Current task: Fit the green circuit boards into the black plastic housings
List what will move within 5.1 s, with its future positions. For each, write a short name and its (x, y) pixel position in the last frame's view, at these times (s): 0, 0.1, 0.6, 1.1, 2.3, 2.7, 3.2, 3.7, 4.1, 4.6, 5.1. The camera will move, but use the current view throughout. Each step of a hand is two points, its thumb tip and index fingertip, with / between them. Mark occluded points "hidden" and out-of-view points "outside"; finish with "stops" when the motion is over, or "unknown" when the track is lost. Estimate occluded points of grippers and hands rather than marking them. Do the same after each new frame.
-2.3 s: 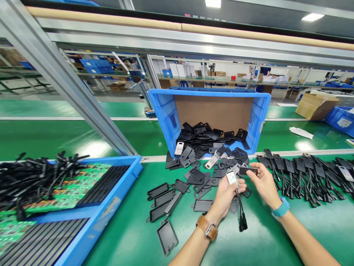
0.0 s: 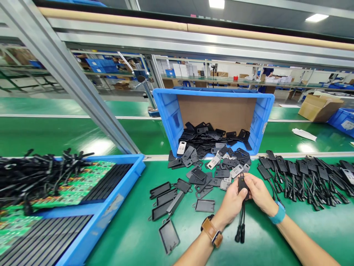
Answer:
black housing with circuit board and cables: (242, 185) (243, 185) (241, 185) (243, 183) (278, 159) hidden hidden hidden hidden hidden hidden
flat black plastic lid: (242, 184) (243, 184) (241, 183) (243, 182) (279, 159) hidden hidden hidden hidden hidden hidden
pile of assembled black housings with cables: (309, 177) (309, 177) (309, 177) (309, 177) (309, 177) (315, 174) (318, 173) (326, 173) (332, 173) (338, 173) (337, 174)
left hand: (250, 190)/(251, 179) (250, 189)/(250, 179) (248, 186)/(249, 181) (251, 187)/(250, 187) (246, 179)/(248, 183) (245, 180)/(248, 183) (245, 179)/(247, 181) (248, 182)/(248, 183) (248, 181)/(248, 183) (248, 183)/(248, 184) (281, 201)/(272, 180)
right hand: (245, 178)/(238, 178) (245, 177)/(239, 178) (244, 178)/(238, 176) (247, 175)/(241, 175) (284, 159)/(280, 156) (261, 163)/(271, 155) (260, 166)/(273, 156) (268, 170)/(281, 159) (274, 170)/(286, 159) (278, 172)/(289, 159) outside

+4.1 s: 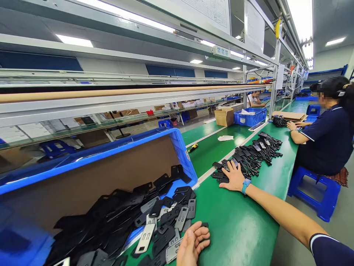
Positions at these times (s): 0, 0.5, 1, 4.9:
pile of assembled black housings with cables: (249, 157) (250, 156) (243, 162) (243, 162)
left hand: (194, 227)/(200, 224) (195, 228)/(200, 225) (234, 208)/(221, 196) unknown
right hand: (219, 186)/(223, 169) (223, 185)/(224, 167) (282, 148)/(287, 148) (198, 234)/(190, 232)

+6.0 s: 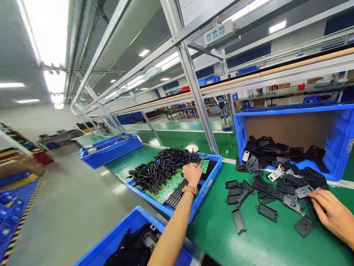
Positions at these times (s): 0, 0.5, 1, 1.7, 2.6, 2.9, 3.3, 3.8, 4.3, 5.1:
green circuit board panel with cables: hidden (229, 155) (324, 182) (299, 191) (298, 193) (298, 193) (298, 194) (299, 195) (299, 195) (302, 196)
left hand: (199, 165)/(196, 165) (217, 161)/(216, 162) (286, 179)/(288, 177) (290, 182)/(289, 184) (292, 183)/(292, 187) (292, 184)/(293, 187) (292, 184)/(293, 187) (291, 182)/(293, 186) (289, 180)/(294, 185) (301, 193)/(297, 190)
right hand: (312, 204)/(307, 195) (294, 209)/(289, 193) (331, 190)/(316, 188) (320, 185)/(322, 201) (322, 187)/(330, 205) (322, 188)/(332, 206) (321, 190)/(333, 207) (321, 190)/(333, 208) (321, 190)/(334, 208) (321, 185)/(323, 201)

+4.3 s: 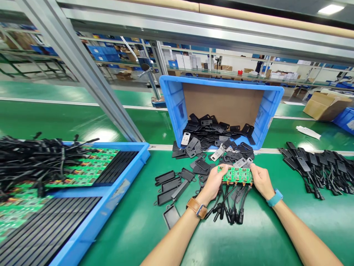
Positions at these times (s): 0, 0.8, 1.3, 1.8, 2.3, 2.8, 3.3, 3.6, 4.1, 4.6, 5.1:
green circuit board panel with cables: (236, 175) (239, 177) (235, 175) (240, 182) (240, 182) (239, 183) (240, 185) (238, 188) (236, 190) (238, 195) (244, 192)
left hand: (229, 164)/(233, 167) (239, 174)/(236, 172) (237, 172)/(234, 171) (245, 181)/(242, 179) (246, 181)/(242, 177) (248, 185)/(245, 180) (252, 188)/(248, 182) (240, 173)/(244, 179) (230, 172)/(235, 183) (233, 174)/(233, 190) (245, 180)/(246, 193)
right hand: (251, 166)/(258, 177) (253, 162)/(252, 174) (250, 167)/(254, 184) (250, 166)/(255, 180) (249, 165)/(255, 179) (248, 167)/(256, 181) (249, 165)/(252, 183) (249, 167)/(249, 175) (237, 178)/(238, 190) (237, 181)/(239, 193) (249, 172)/(248, 183)

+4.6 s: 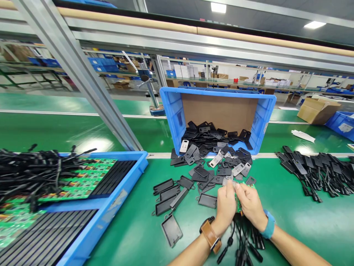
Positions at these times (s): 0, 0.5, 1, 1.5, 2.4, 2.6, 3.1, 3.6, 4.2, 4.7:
green circuit board panel with cables: (238, 201) (244, 197) hidden hidden hidden hidden hidden hidden hidden hidden
small green circuit board with cables: hidden hidden (242, 183) (241, 179) (240, 177) (236, 175) (230, 175) (228, 174) (233, 178) (239, 171)
left hand: (232, 179)/(233, 196) (245, 185)/(246, 198) (242, 180)/(249, 180) (243, 182)/(244, 174) (242, 180)/(241, 173) (238, 177)/(238, 172) (229, 171)/(233, 170) (228, 171)/(228, 166) (233, 174)/(238, 180) (203, 207)/(212, 196)
right hand: (236, 186)/(239, 198) (248, 177)/(248, 188) (251, 172)/(246, 173) (242, 176)/(240, 180) (246, 174)/(246, 179) (261, 159)/(259, 164) (255, 153)/(258, 153) (234, 184)/(232, 178) (238, 184)/(236, 185) (243, 177)/(241, 178)

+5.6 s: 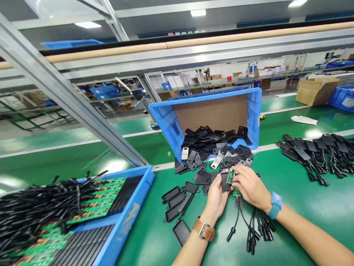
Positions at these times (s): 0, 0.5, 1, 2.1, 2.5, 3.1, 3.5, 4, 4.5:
small green circuit board with cables: (230, 176) (228, 182) (227, 182) (221, 181) (219, 181) (217, 182) (215, 181) (223, 182) (225, 181)
black plastic housing shell: (225, 182) (224, 184) (224, 184) (219, 183) (216, 183) (214, 184) (212, 183) (221, 184) (223, 183)
left hand: (221, 173)/(226, 171) (226, 176)/(229, 171) (225, 176)/(229, 171) (225, 177)/(223, 173) (221, 176)/(220, 173) (219, 177)/(218, 175) (217, 176)/(216, 173) (224, 180)/(225, 175) (226, 178)/(226, 174)
right hand: (236, 184)/(233, 183) (233, 189)/(231, 189) (232, 191)/(230, 191) (230, 194)/(228, 192) (229, 199)/(226, 195) (227, 200)/(224, 198) (227, 198)/(223, 197) (226, 192)/(231, 197) (227, 189)/(233, 196)

